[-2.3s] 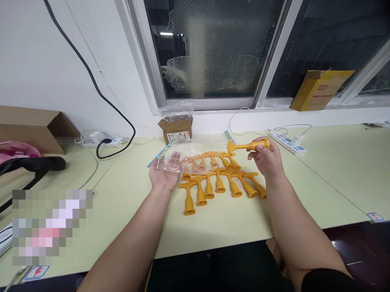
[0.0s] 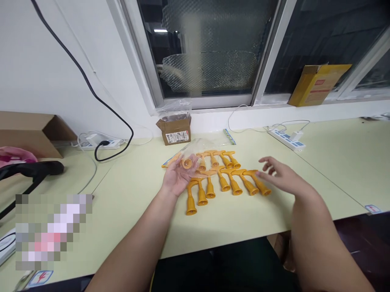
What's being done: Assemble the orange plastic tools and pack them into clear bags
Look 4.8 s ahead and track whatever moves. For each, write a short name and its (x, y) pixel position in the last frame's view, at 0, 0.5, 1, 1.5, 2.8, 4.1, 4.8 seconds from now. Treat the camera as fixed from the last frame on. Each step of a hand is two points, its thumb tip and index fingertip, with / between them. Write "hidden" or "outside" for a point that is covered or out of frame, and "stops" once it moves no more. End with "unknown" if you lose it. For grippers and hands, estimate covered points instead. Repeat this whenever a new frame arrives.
clear plastic bag with colorful header: (189, 158) (189, 160) (193, 165) (194, 163) (194, 161) (193, 161) (190, 163)
orange plastic tool: (185, 162) (185, 163) (187, 163) (188, 164) (191, 170) stops
orange plastic tool: (258, 182) (273, 178) (230, 171) (219, 169) (205, 165) (195, 165) (191, 165)
orange plastic tool: (246, 182) (246, 182) (246, 182) (246, 182) (246, 182) (246, 182) (263, 177)
left hand: (183, 159)/(187, 153) (181, 159)/(187, 155) (187, 159)/(189, 155) (190, 161)/(188, 153) (197, 161)/(196, 158) (192, 160)/(194, 158) (188, 161)/(193, 156)
right hand: (256, 173)/(258, 164) (275, 179)/(278, 176) (234, 178)/(239, 171) (227, 180)/(227, 168) (218, 170)/(214, 174) (216, 182)/(208, 173) (270, 180)/(272, 175)

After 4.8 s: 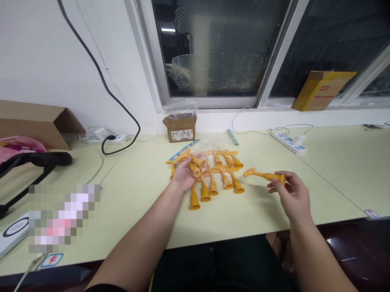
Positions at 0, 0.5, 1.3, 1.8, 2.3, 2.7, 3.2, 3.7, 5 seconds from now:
clear plastic bag with colorful header: (195, 160) (201, 163) (200, 162) (201, 163) (202, 162) (204, 160) (205, 162) (204, 162) (194, 159)
orange plastic tool: (192, 166) (193, 167) (195, 169) (195, 170) (197, 170) (199, 170) (199, 172) (198, 171) (190, 167)
orange plastic tool: (196, 161) (197, 162) (198, 165) (198, 165) (201, 164) (204, 166) (204, 167) (202, 167) hidden
orange plastic tool: (266, 176) (233, 171) (216, 167) (214, 167) (216, 166) (219, 162) (208, 163) (205, 161) hidden
left hand: (193, 158)/(198, 153) (192, 157)/(200, 154) (206, 162)/(202, 156) (206, 162)/(199, 157) (207, 162)/(201, 157) (204, 159)/(203, 155) (204, 158)/(207, 159) (204, 159)/(204, 157) (188, 155)/(194, 150)
right hand: (272, 179)/(275, 175) (241, 180)/(241, 171) (224, 185)/(222, 176) (225, 177)/(225, 173) (225, 175)/(222, 168) (228, 166)/(222, 170) unknown

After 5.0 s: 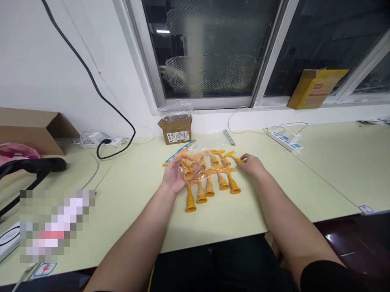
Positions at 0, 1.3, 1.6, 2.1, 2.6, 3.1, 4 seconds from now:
clear plastic bag with colorful header: (190, 161) (191, 163) (191, 162) (194, 161) (197, 165) (197, 164) (200, 163)
orange plastic tool: (186, 170) (186, 171) (185, 171) (189, 170) (194, 172) (195, 172) hidden
orange plastic tool: (236, 159) (217, 161) (217, 158) (209, 160) hidden hidden hidden
left hand: (183, 158)/(189, 152) (183, 157)/(189, 155) (177, 156)/(183, 155) (174, 156)/(188, 153) (182, 157)/(192, 155) (188, 157)/(193, 156) (192, 159)/(195, 156)
right hand: (238, 165)/(240, 161) (222, 160)/(222, 157) (222, 160)/(222, 157) (216, 167)/(214, 157) (221, 159)/(224, 160) (219, 161)/(222, 164) (219, 161)/(216, 155)

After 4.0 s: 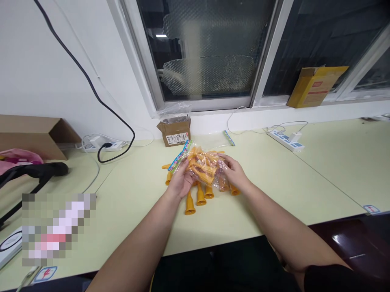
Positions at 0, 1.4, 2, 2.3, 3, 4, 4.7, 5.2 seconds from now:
clear plastic bag with colorful header: (199, 165) (204, 171) (210, 171) (209, 170) (198, 160) (216, 161) (213, 165) (209, 167)
left hand: (190, 160)/(194, 158) (195, 163)/(197, 163) (200, 167)/(200, 163) (198, 166)/(201, 162) (185, 162)/(190, 155) (184, 168)/(195, 159) (206, 178)/(205, 173) (198, 168)/(200, 160)
right hand: (218, 162)/(215, 157) (216, 169)/(212, 165) (218, 166)/(220, 166) (221, 163)/(221, 166) (229, 153)/(231, 154) (234, 154)/(236, 149) (222, 150)/(222, 148) (222, 151)/(217, 146)

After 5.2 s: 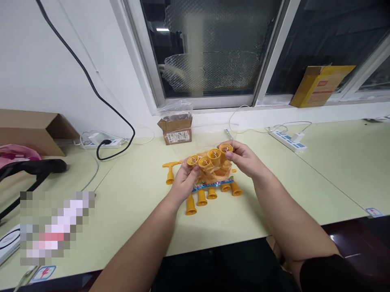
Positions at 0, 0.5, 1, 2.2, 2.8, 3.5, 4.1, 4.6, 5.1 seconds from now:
clear plastic bag with colorful header: (211, 167) (214, 166) (215, 179) (199, 160) (201, 161) (204, 168) (207, 170) (209, 174) (209, 176)
orange plastic tool: (235, 187) (235, 187) (235, 187) (235, 187) (248, 156) (245, 142) (237, 156) (237, 158) (235, 158)
left hand: (200, 168)/(202, 160) (195, 167)/(196, 155) (192, 164)/(192, 168) (182, 156)/(185, 156) (182, 156)/(185, 158) (188, 156)/(191, 160) (192, 158)/(195, 162) stops
right hand: (226, 152)/(221, 146) (234, 148)/(227, 153) (236, 150)/(233, 150) (234, 154)/(235, 157) (243, 159)/(245, 157) (248, 141)/(249, 145) (242, 148)/(243, 149) (240, 146)/(239, 146) (241, 146)/(244, 149)

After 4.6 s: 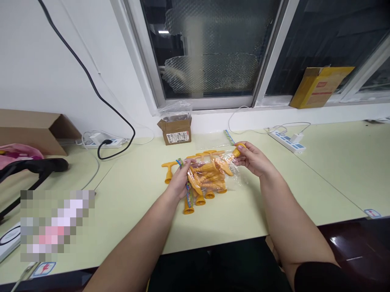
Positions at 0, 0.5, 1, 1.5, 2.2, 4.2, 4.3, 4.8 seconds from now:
clear plastic bag with colorful header: (207, 174) (207, 176) (207, 174) (207, 176) (207, 174) (198, 162) (198, 162) (208, 163)
orange plastic tool: (232, 157) (230, 158) (230, 155) (226, 160) (217, 165) hidden hidden hidden
left hand: (192, 159)/(195, 162) (193, 160)/(194, 162) (193, 160)/(198, 162) (198, 165)/(200, 163) (194, 161)/(189, 161) (188, 160)/(180, 159) (189, 162)/(179, 160) (196, 167)/(185, 158)
right hand: (237, 146)/(237, 146) (238, 146)/(241, 150) (238, 147)/(241, 147) (233, 150)/(236, 150) (223, 159)/(223, 153) (229, 151)/(228, 146) (223, 153)/(221, 152) (230, 149)/(227, 153)

